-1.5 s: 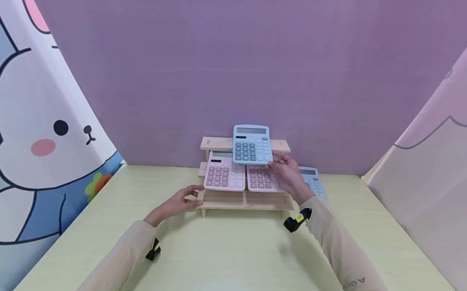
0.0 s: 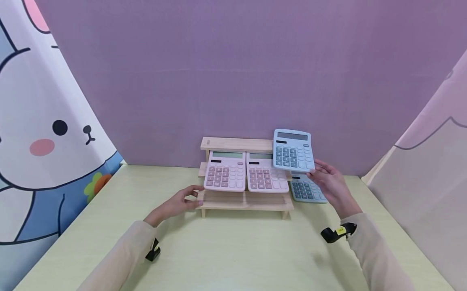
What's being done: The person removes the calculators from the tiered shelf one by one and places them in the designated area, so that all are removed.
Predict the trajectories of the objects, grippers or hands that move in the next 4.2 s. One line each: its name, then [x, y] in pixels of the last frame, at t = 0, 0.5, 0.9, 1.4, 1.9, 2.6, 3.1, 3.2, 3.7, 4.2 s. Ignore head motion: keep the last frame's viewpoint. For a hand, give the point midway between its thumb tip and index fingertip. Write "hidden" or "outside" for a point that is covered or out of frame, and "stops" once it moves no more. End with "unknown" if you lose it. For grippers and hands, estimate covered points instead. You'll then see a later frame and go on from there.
light blue calculator: [293, 150] [310, 153] [319, 161] [324, 172] [333, 180] [343, 185] [346, 189] stops
right hand: [311, 166] [327, 169] [337, 178] [342, 188] [352, 195] [363, 201] stops

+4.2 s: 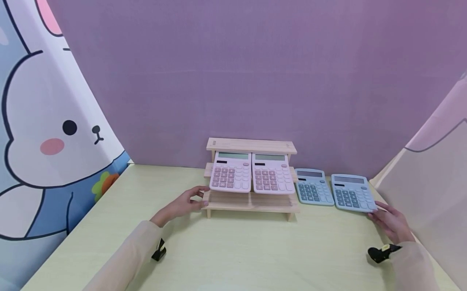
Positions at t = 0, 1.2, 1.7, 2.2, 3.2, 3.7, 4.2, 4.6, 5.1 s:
right hand: [372, 208] [370, 206] [370, 206] [370, 206] [373, 206] [370, 202] [355, 201] [340, 203] [319, 202]

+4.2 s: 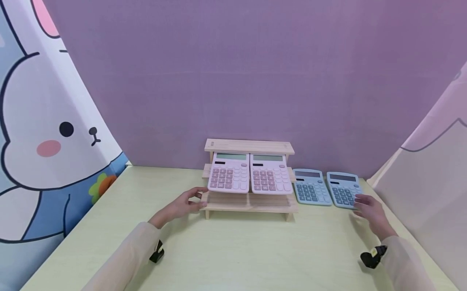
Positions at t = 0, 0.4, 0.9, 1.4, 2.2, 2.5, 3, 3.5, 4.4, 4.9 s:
right hand: [352, 201] [338, 203] [317, 202] [303, 196] [291, 188] [290, 187] [290, 187] [290, 188] [292, 192] [294, 191]

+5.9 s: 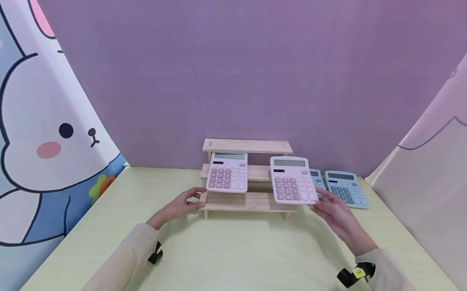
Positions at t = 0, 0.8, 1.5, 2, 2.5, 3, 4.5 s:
pink calculator: [293, 180] [314, 186] [321, 194] [321, 205] [321, 210] stops
right hand: [312, 196] [336, 204] [344, 213] [345, 221] [344, 225] stops

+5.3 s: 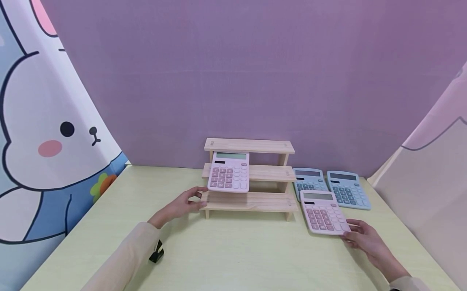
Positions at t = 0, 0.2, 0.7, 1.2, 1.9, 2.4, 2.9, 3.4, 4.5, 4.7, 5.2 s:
right hand: [346, 228] [346, 228] [346, 229] [347, 229] [346, 222] [328, 217] [303, 212] [283, 206] [250, 189] [249, 186] [246, 185]

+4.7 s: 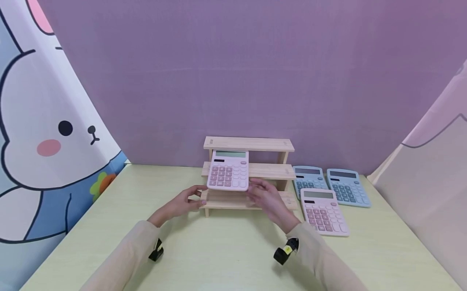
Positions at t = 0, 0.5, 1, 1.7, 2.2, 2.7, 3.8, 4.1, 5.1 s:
pink calculator: [228, 171] [228, 170] [229, 171] [229, 171] [230, 172] [231, 174] [235, 173] [239, 174] [264, 179]
right hand: [248, 185] [245, 184] [245, 184] [246, 185] [248, 187] [249, 188] [253, 189] [258, 190] [283, 194]

